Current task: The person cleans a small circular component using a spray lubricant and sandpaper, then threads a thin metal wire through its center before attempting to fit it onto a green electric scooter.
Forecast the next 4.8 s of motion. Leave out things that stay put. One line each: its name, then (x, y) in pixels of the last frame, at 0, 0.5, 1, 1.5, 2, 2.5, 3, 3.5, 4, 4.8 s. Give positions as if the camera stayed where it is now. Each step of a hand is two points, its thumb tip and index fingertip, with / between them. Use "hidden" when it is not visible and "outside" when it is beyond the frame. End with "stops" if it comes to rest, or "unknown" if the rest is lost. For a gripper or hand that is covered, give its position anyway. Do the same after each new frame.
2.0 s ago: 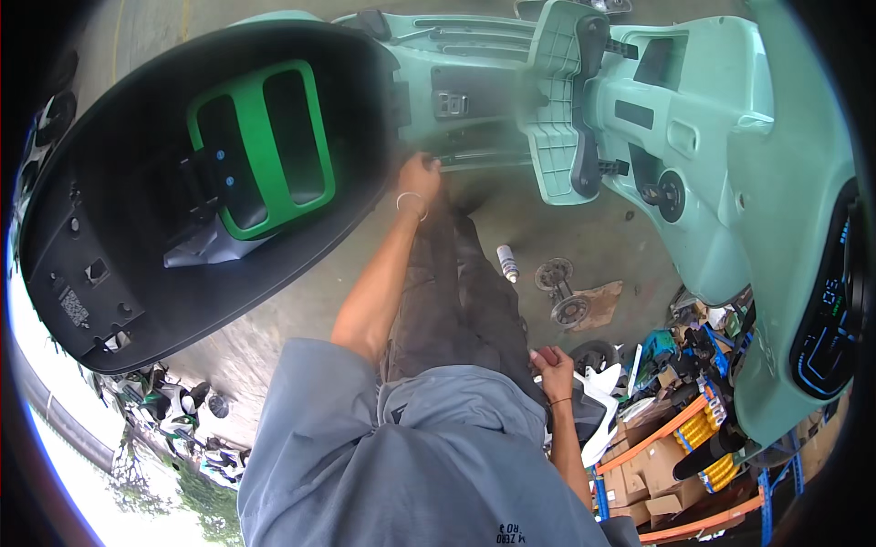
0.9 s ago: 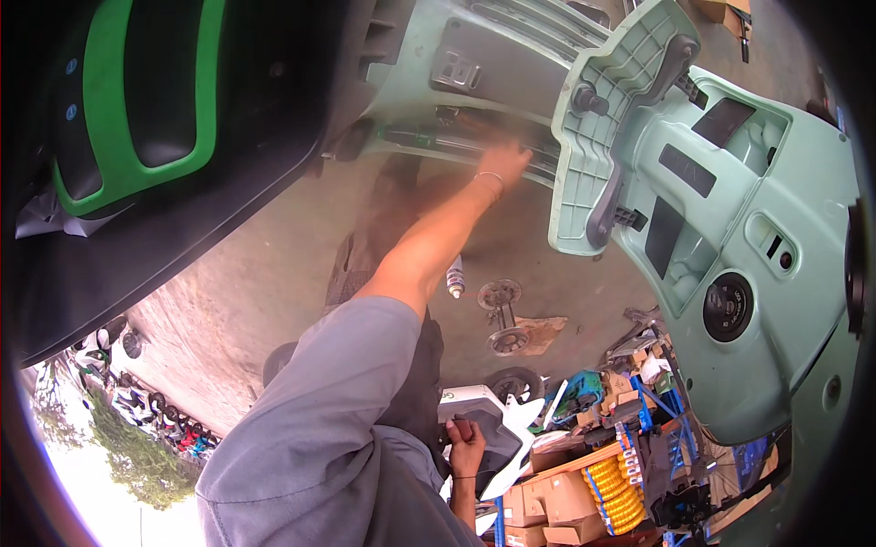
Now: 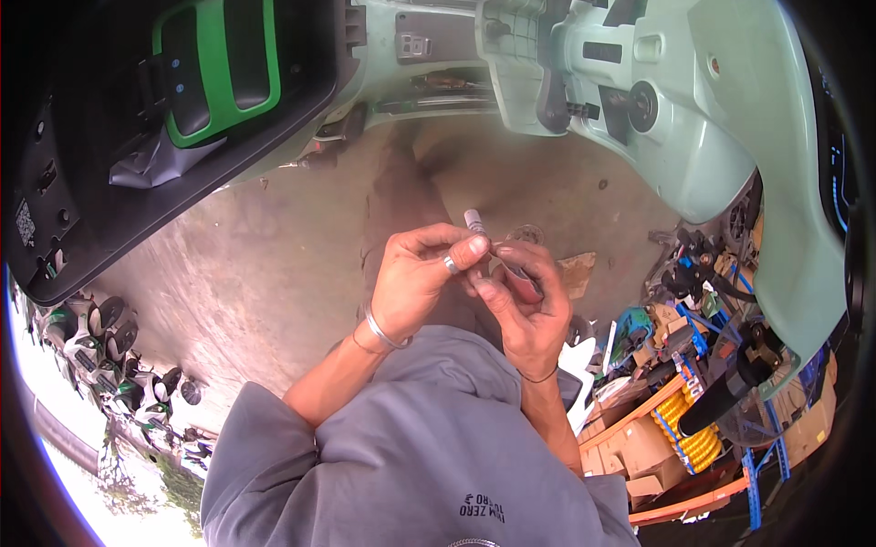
small black cylindrical component: (485, 254) (492, 339) (498, 354) (442, 239) (507, 289) (534, 310) (549, 321) (543, 311) (584, 389) (597, 387)
folded reddish-brown sandpaper: (521, 283) (544, 334) (544, 354) (494, 284) (466, 224) (527, 294) (550, 322) hidden hidden hidden
spray lubricant can with red straw: (474, 220) (474, 220) (474, 220) (474, 220) (474, 220) (474, 220) (474, 220) (496, 253) (570, 465) (563, 473)
left hand: (477, 243)/(487, 245) (485, 358)/(505, 316) (496, 380)/(504, 335) (454, 253)/(446, 231) (474, 158)/(461, 155) (527, 300)/(521, 279) (544, 327)/(555, 315) (538, 318)/(545, 309) (578, 394)/(587, 385) (588, 395)/(599, 384)
right hand: (487, 281)/(504, 250) (516, 338)/(528, 306) (519, 354)/(520, 326) (498, 284)/(495, 260) (461, 224)/(464, 209) (453, 305)/(449, 307) (459, 247)/(479, 258) (490, 265)/(503, 274) (584, 490)/(596, 478) (566, 470)/(598, 472)

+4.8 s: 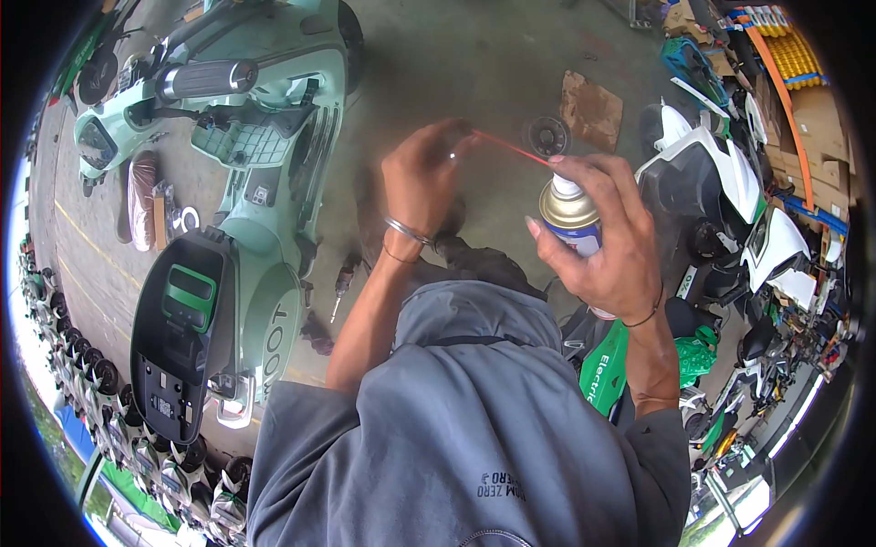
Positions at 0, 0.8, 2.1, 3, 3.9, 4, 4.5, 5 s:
small black cylindrical component: (463, 129) (475, 136) (474, 159) (436, 172) (401, 270) (399, 276) (391, 297) (383, 303)
spray lubricant can with red straw: (580, 232) (623, 241) (594, 248) (588, 224) (360, 180) (364, 182) (383, 182) (386, 184)
left hand: (472, 144)/(458, 126) (481, 152)/(469, 130) (475, 174)/(471, 151) (444, 189)/(432, 165) (326, 292)/(336, 289) (334, 306)/(341, 305) (391, 294)/(389, 300) (383, 296)/(381, 305)
right hand: (548, 225)/(560, 161) (595, 224)/(632, 162) (568, 233)/(594, 177) (568, 195)/(619, 132) (352, 189)/(332, 168) (356, 187)/(338, 170) (382, 185)/(369, 177) (391, 189)/(380, 175)

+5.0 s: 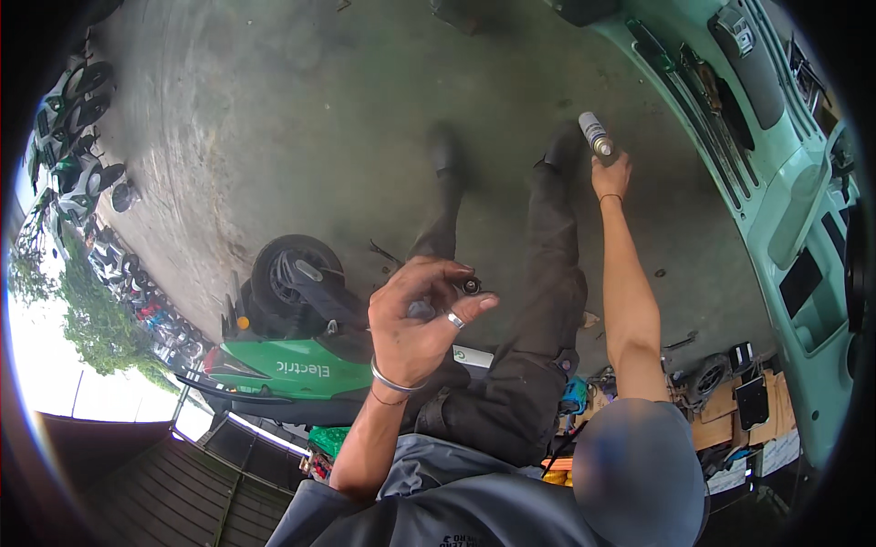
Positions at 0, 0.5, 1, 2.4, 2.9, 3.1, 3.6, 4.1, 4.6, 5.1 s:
small black cylindrical component: (471, 286) (403, 457) (240, 544) outside (228, 531) (284, 511) (465, 403) (530, 412) outside outside
folded reddish-brown sandpaper: (420, 310) (353, 442) outside outside (677, 386) (704, 247) (719, 145) (720, 134) stops
left hand: (490, 300)/(463, 274) (428, 474)/(386, 447) outside/(231, 546) outside (241, 546)/(235, 523) (272, 527)/(256, 494) (471, 430)/(465, 383) (547, 432)/(526, 392) outside/(552, 545) outside
right hand: (594, 158)/(619, 151) (397, 423)/(375, 403) (298, 543)/(297, 526) outside (690, 363)/(699, 324) (704, 236)/(712, 228) (719, 145)/(722, 146) (678, 183)/(690, 184) (635, 261)/(639, 256) (652, 271)/(652, 263)

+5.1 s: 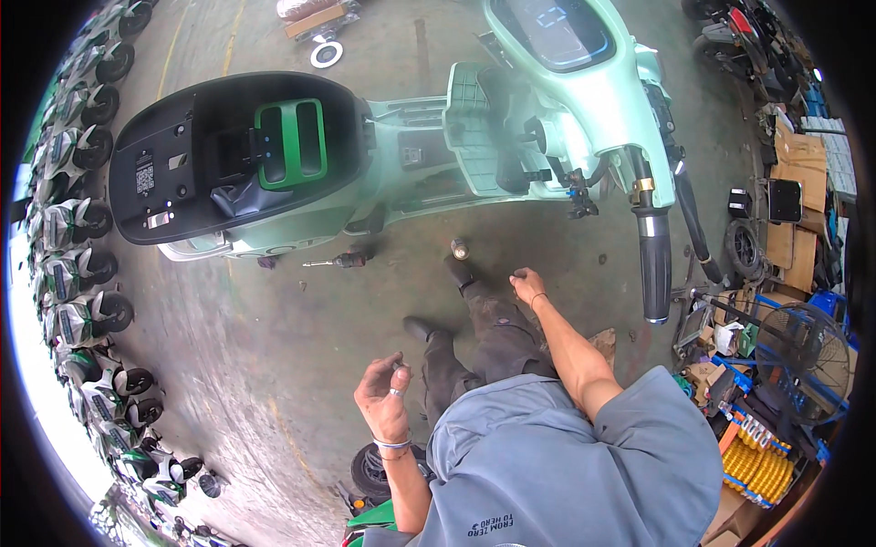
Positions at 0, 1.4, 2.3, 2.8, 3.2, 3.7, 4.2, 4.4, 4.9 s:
small black cylindrical component: (398, 362) (391, 376) (384, 376) (353, 482) (335, 546) (327, 546) (323, 543) (326, 546) outside
thin metal wire: hidden hidden hidden (392, 327) (330, 519) outside (305, 543) outside outside
left hand: (400, 366)/(398, 357) (385, 381)/(390, 370) (373, 385)/(386, 372) (346, 496)/(349, 469) outside/(327, 536) outside/(326, 534) outside/(326, 531) outside/(330, 533) outside/(339, 539)
right hand: (510, 277)/(515, 273) (514, 158)/(520, 152) (487, 131)/(488, 127) (387, 309)/(358, 294) (331, 515)/(287, 486) outside (321, 542)/(304, 544) (324, 541)/outside outside

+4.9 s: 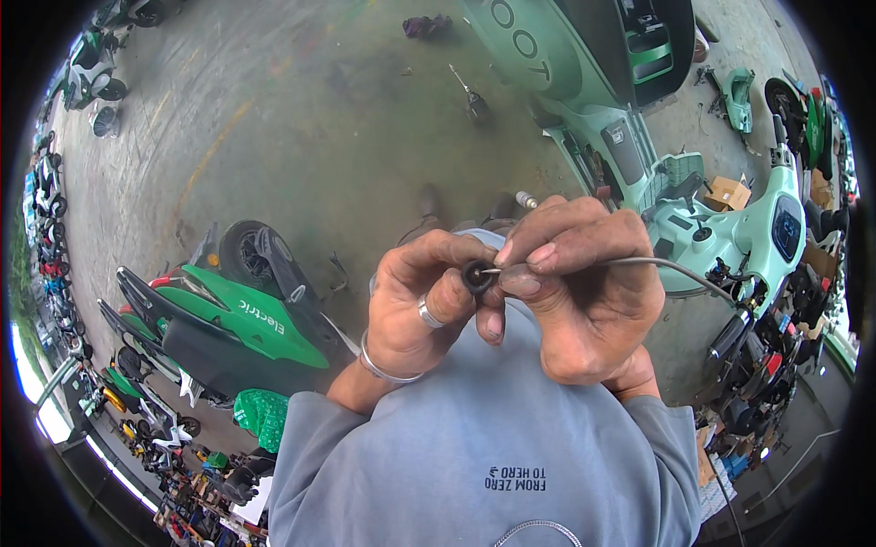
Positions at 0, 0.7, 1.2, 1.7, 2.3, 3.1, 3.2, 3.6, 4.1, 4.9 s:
small black cylindrical component: (476, 275) (470, 300) (468, 308) (470, 295) (467, 287) (462, 286) (461, 288) (461, 289) (462, 289) (452, 286)
thin metal wire: (619, 260) (603, 285) (605, 297) (607, 278) (601, 275) (595, 271) (595, 270) (595, 270) (596, 274) (585, 273)
left hand: (445, 275)/(495, 262) (442, 307)/(478, 282) (442, 316)/(484, 302) (443, 298)/(482, 290) (438, 290)/(478, 283) (431, 287)/(469, 277) (426, 294)/(471, 281) (425, 294)/(471, 285) (420, 292)/(471, 284) (408, 286)/(464, 283)
right hand: (506, 270)/(538, 261) (498, 292)/(531, 284) (496, 299)/(526, 300) (499, 290)/(529, 281) (497, 281)/(528, 270) (491, 281)/(521, 265) (489, 282)/(518, 268) (490, 285)/(517, 272) (487, 288)/(517, 271) (478, 288)/(506, 269)

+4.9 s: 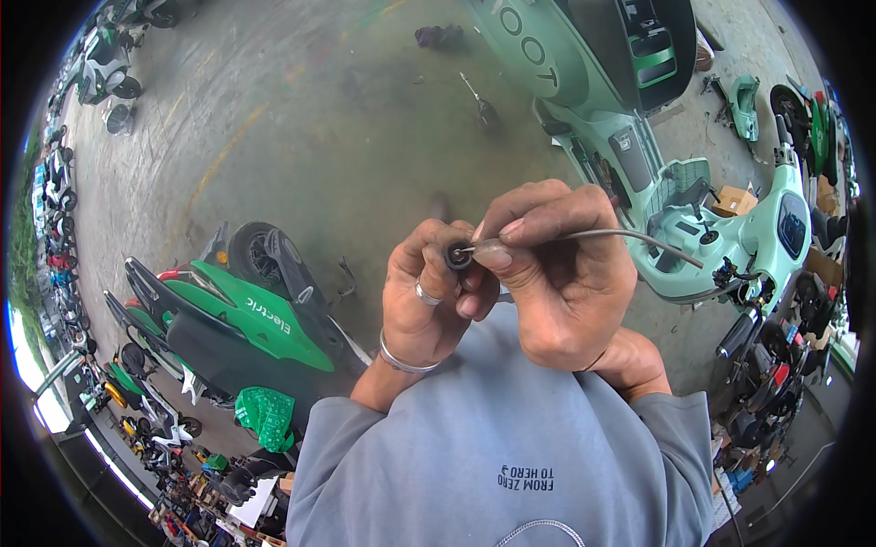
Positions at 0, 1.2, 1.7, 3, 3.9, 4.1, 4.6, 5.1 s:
small black cylindrical component: (458, 254) (478, 272) (482, 267) (482, 257) (471, 256) (472, 259) (474, 264) (487, 271)
thin metal wire: (589, 234) (605, 252) (613, 247) (606, 251) (591, 289) (591, 287) (593, 286) (606, 301)
left hand: (416, 251)/(471, 254) (434, 262)/(487, 269) (439, 256)/(489, 269) (455, 270)/(487, 249) (443, 267)/(470, 240) (446, 272)/(471, 240) (450, 276)/(476, 244) (467, 286)/(487, 252)
right hand: (484, 252)/(511, 228) (508, 268)/(534, 250) (511, 259)/(538, 241) (510, 255)/(532, 242) (505, 272)/(528, 275) (507, 276)/(528, 276) (512, 273)/(530, 275) (519, 281)/(524, 282)

